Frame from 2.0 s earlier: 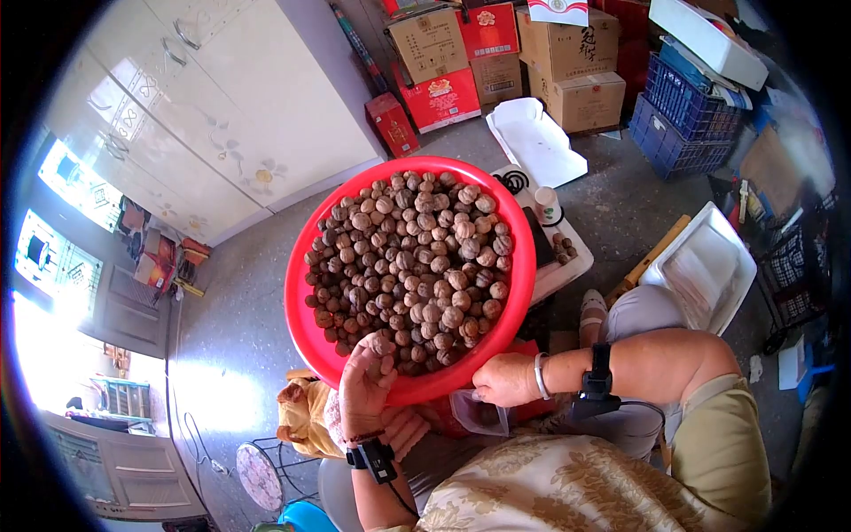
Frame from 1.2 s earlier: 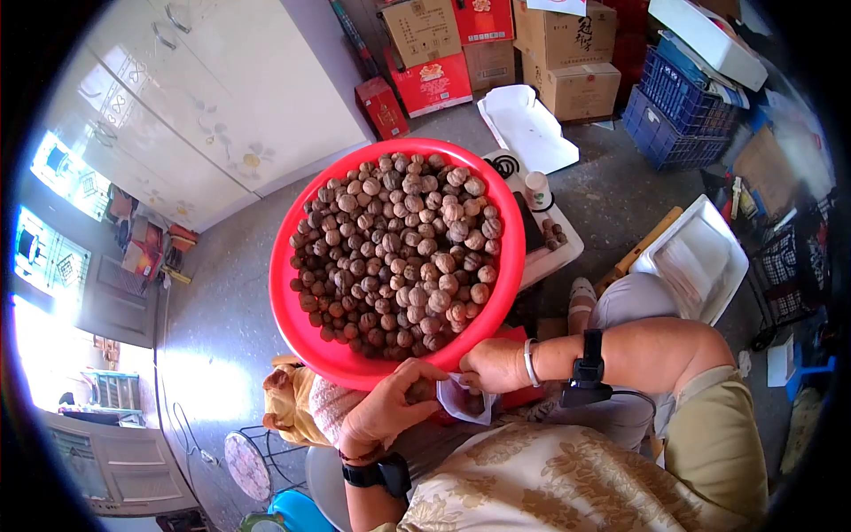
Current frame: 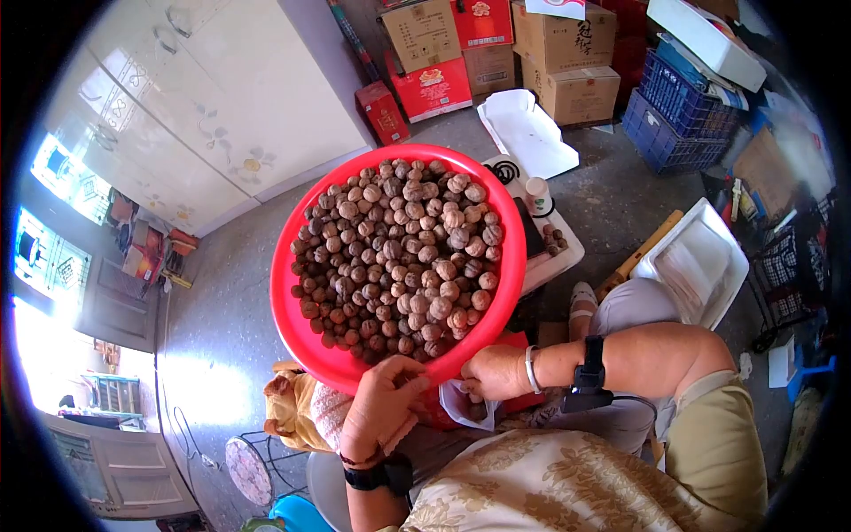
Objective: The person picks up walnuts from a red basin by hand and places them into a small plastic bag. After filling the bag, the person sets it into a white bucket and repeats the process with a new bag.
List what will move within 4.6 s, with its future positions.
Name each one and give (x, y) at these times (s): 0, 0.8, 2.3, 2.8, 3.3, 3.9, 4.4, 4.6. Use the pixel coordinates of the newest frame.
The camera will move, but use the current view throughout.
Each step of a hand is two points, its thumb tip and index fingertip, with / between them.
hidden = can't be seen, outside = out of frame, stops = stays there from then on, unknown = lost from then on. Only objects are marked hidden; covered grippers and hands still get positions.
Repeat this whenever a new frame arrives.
small clear plastic bag: (467, 404) (448, 415) (438, 419) stops
brown walnut: hidden hidden (419, 351) (423, 421) hidden hidden hidden hidden
brown walnut: hidden hidden hidden hidden (449, 323) (424, 339) (418, 355) (417, 360)
left hand: (428, 379)/(426, 371) (433, 418)/(427, 417) (422, 415)/(424, 414) (423, 414)/(425, 410) stops
right hand: (466, 387)/(469, 383) (449, 396)/(463, 389) (429, 355)/(408, 334) (435, 411)/(415, 389) (451, 322)/(448, 311) (433, 337)/(423, 322) (431, 358)/(406, 336) (429, 362)/(410, 347)

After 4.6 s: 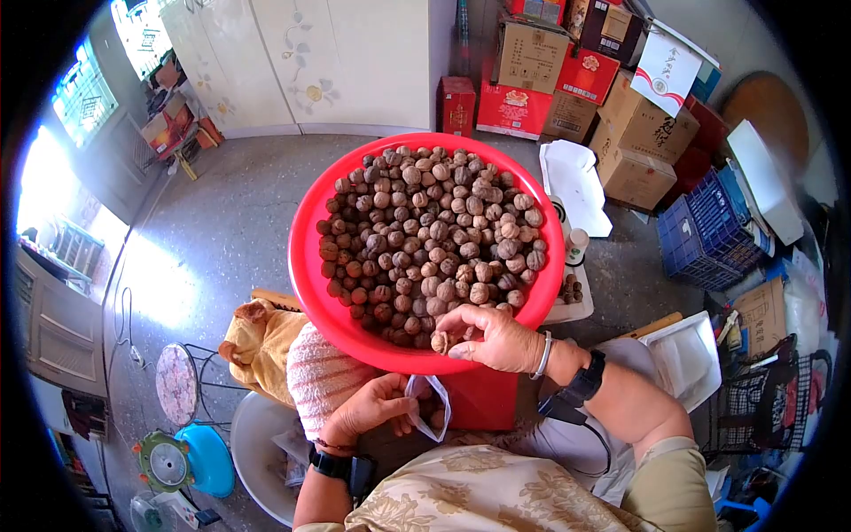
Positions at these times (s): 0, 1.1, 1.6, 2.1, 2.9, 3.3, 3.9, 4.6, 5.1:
brown walnut: hidden hidden hidden hidden (455, 314) (431, 382) hidden hidden hidden
right hand: (452, 349)/(440, 326) (451, 362)/(446, 355) (481, 313)/(475, 319) (478, 298)/(481, 283) (455, 320)/(455, 304) (445, 383)/(436, 360) (502, 309)/(504, 301) (499, 312)/(505, 295) (491, 314)/(500, 302)

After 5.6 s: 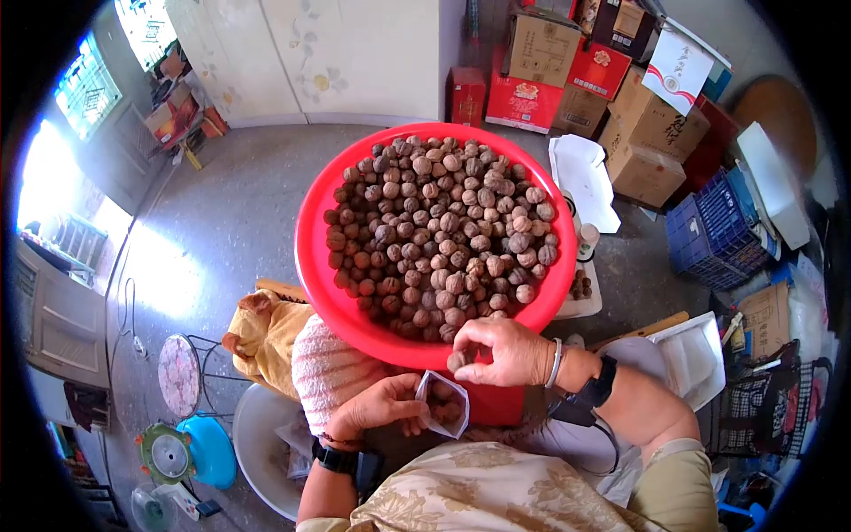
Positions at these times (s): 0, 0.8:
right hand: (460, 370)/(463, 352) (527, 291)/(528, 287)

